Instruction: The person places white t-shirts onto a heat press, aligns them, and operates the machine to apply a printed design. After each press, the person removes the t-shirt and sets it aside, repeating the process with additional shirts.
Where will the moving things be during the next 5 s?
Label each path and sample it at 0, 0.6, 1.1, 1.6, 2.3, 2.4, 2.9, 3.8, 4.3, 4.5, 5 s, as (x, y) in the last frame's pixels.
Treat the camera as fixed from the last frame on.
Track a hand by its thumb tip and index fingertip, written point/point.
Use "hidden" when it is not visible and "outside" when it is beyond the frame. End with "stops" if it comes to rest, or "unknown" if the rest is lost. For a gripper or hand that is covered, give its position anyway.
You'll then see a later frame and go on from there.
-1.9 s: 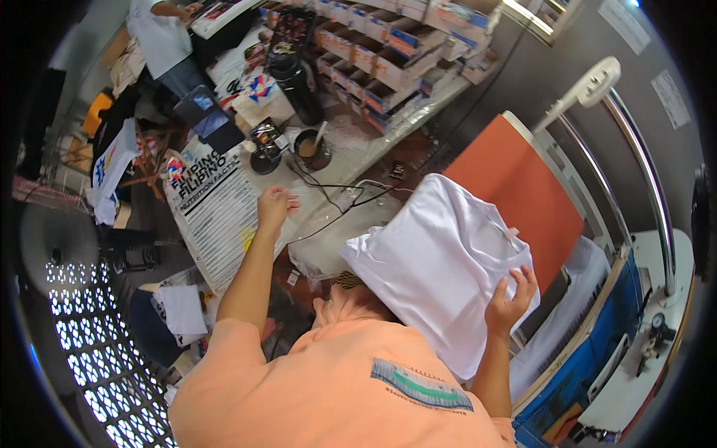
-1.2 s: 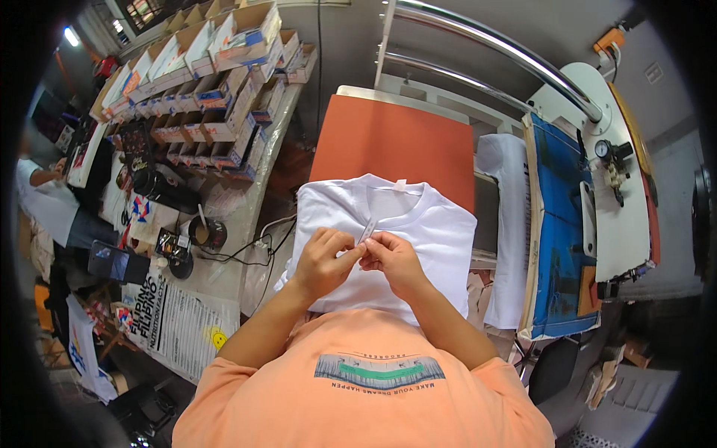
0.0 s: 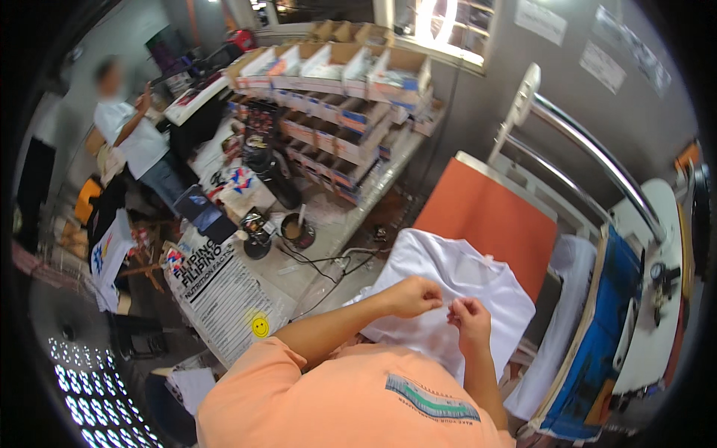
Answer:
plain white t-shirt: (448, 297) (448, 297) (453, 309) (454, 306) (449, 313) (449, 313) (449, 313) (448, 312) (406, 350) stops
small clear neck label transfer: (447, 306) (449, 314) (474, 274) (472, 271) (472, 273) (472, 273) (475, 270) (479, 270) (479, 270) (479, 270) hidden
sliding heat press head with blue plate: (622, 325) (622, 325) (622, 325) (622, 325) (622, 325) (622, 325) (622, 325) (622, 325) (629, 325) (631, 323) (565, 353)
left hand: (440, 305)/(436, 303) (443, 314)/(440, 310) (439, 280)/(443, 274) (461, 256)/(472, 254) (455, 286)/(464, 272) (456, 285)/(465, 271) (456, 282)/(467, 268) (462, 258)/(467, 251) (328, 282)/(328, 281) (329, 321)/(329, 320) (343, 387)/(342, 385)
right hand: (456, 302)/(454, 302) (453, 315)/(453, 315) (480, 281)/(485, 277) (469, 296)/(478, 294) (467, 299)/(482, 282) (467, 298)/(483, 281) unknown

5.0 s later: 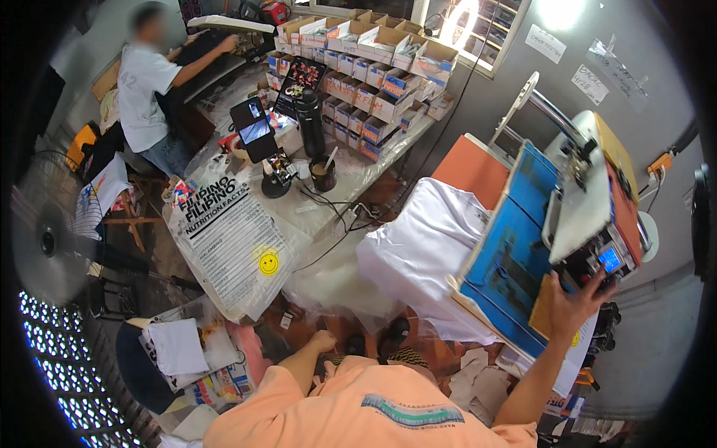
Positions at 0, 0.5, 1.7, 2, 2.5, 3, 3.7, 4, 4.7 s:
sliding heat press head with blue plate: (555, 230) (544, 227) (588, 401) (588, 401) (588, 401) (588, 401) (504, 220) (494, 205) (517, 208)
white t-shirt with nutrition facts print: (571, 358) (571, 358) hidden hidden outside outside outside hidden hidden
left hand: (336, 339)/(333, 339) (371, 344)/(368, 342) unknown
right hand: (560, 274)/(609, 263) (521, 252)/(552, 233) unknown

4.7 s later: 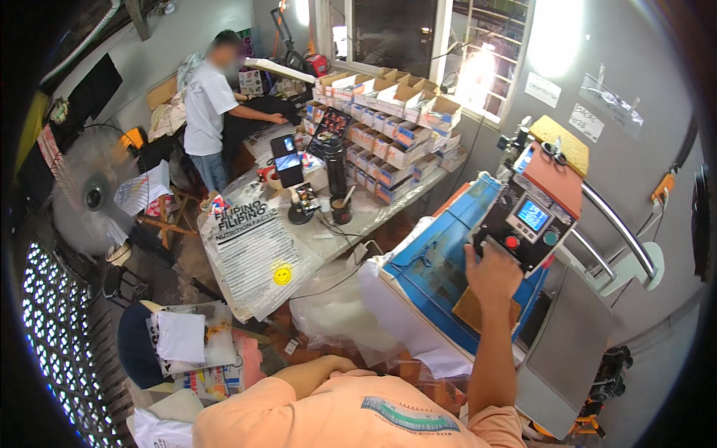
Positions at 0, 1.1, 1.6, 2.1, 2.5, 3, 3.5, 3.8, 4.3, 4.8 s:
small clear neck label transfer: hidden hidden hidden hidden hidden hidden hidden (474, 255) (528, 252) hidden
sliding heat press head with blue plate: (499, 241) (515, 220) (514, 224) (514, 221) (517, 223) (519, 225) (535, 260) (576, 296) (599, 339) (601, 339)
left hand: (358, 373)/(353, 375) (362, 347)/(354, 347) (365, 337)/(357, 336) (354, 339)/(347, 344) (349, 342)/(344, 343) (345, 323)/(345, 324) (414, 236)/(416, 233) (470, 236)/(470, 231) (518, 252)/(522, 250) (461, 230)/(464, 229)
right hand: (472, 248)/(486, 253) (458, 251)/(477, 257) (465, 245)/(478, 263) (466, 244)/(475, 261) (466, 246)/(474, 260) (464, 249)/(473, 261) (508, 287)/(516, 302) (570, 323)/(567, 337) (605, 358)/(599, 374) (604, 367)/(606, 374)

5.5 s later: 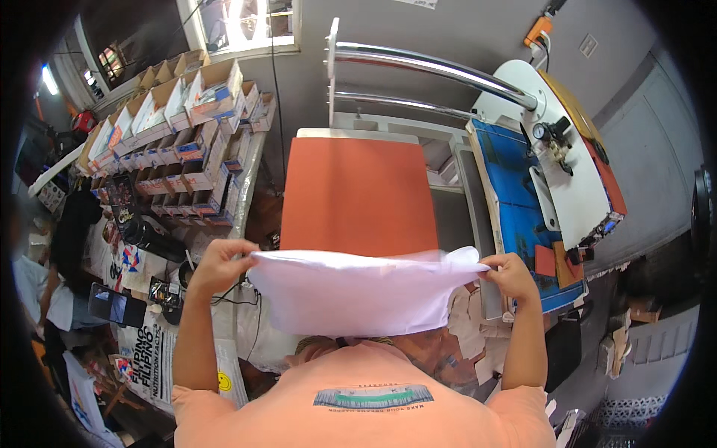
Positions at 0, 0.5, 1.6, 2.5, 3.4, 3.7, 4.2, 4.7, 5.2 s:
plain white t-shirt: (358, 291) (373, 212) (357, 228) (356, 239) (357, 243) (355, 236) stops
left hand: (256, 263)/(255, 256) (253, 132)/(249, 131) (324, 149)/(335, 139) (261, 299)/(266, 301) (266, 305)/(275, 305) (255, 247)/(266, 255) (270, 161)/(277, 164) (284, 160)/(282, 166) (240, 322)/(236, 317)
right hand: (481, 276)/(479, 271) (500, 159)/(501, 159) (423, 227)/(438, 213) (452, 291)/(450, 294) (448, 298)/(445, 301) (448, 248)/(442, 252) (437, 171)/(436, 174) (431, 176)/(433, 179) (426, 236)/(427, 229)

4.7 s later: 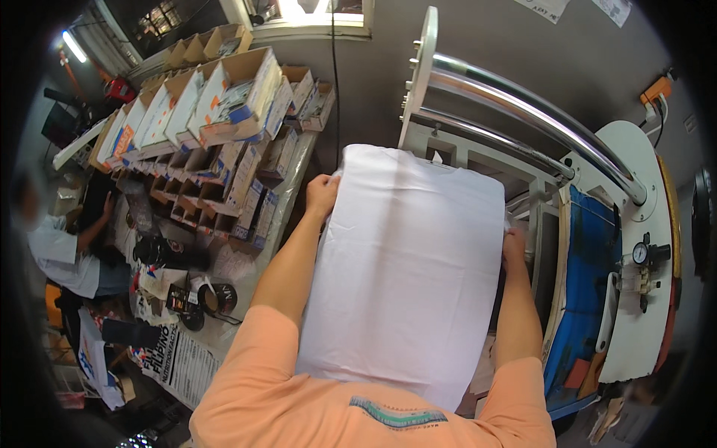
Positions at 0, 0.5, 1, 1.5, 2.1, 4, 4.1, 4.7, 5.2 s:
nutrition facts design transfer film: (190, 364) (190, 364) (190, 364) (195, 390) (200, 388) (406, 300) (406, 298) (409, 285) (408, 285)
left hand: (335, 177)/(333, 182) (257, 351)/(254, 346) (211, 373)/(199, 369) (213, 374)/(203, 369) (222, 384)/(218, 374) (353, 350)/(356, 330) (354, 349)/(357, 329) (341, 344)/(346, 323) (338, 346)/(345, 325)
right hand: (502, 229)/(503, 230) (476, 320)/(480, 313) (400, 340)/(395, 336) (363, 366)/(359, 365) (362, 369)/(357, 368) (431, 367)/(444, 353) stops

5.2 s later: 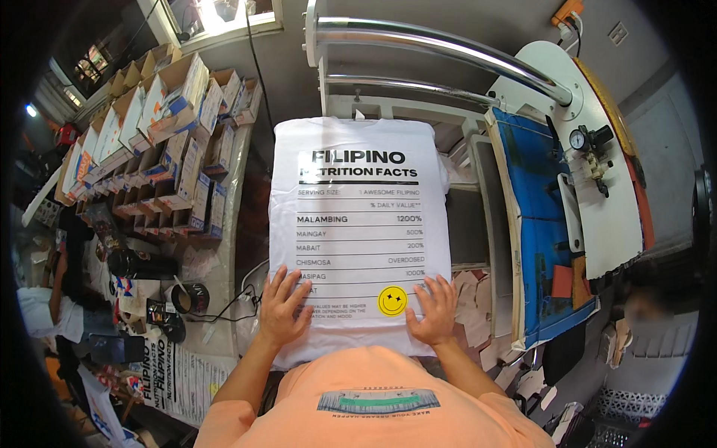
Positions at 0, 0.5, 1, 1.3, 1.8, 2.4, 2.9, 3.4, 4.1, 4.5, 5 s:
plain white t-shirt: (358, 237) (358, 237) (358, 237) (358, 237) (358, 237) (361, 236) (359, 236) (356, 240) (366, 252) stops
sliding heat press head with blue plate: (568, 211) (568, 211) (568, 211) (568, 211) (568, 211) (568, 211) (568, 211) (568, 211) (570, 216) (558, 225) (451, 281)
left hand: (308, 308)/(308, 284) (310, 309)/(310, 286) (310, 309)/(309, 285) (309, 309)/(309, 285) (309, 310)/(309, 287) (265, 182)/(287, 186) (250, 176)/(254, 177) (263, 255)/(269, 257) (282, 323)/(281, 315) (269, 345)/(269, 341) (307, 389)/(303, 385)
right hand: (410, 309)/(418, 288) (411, 309)/(419, 288) (412, 309)/(420, 288) (411, 309)/(419, 287) (410, 309)/(418, 289) (449, 186)/(437, 185) (467, 181)/(461, 179) (458, 243)/(449, 245) (597, 269)/(601, 273) (575, 265)/(579, 264) (441, 322)/(526, 299)

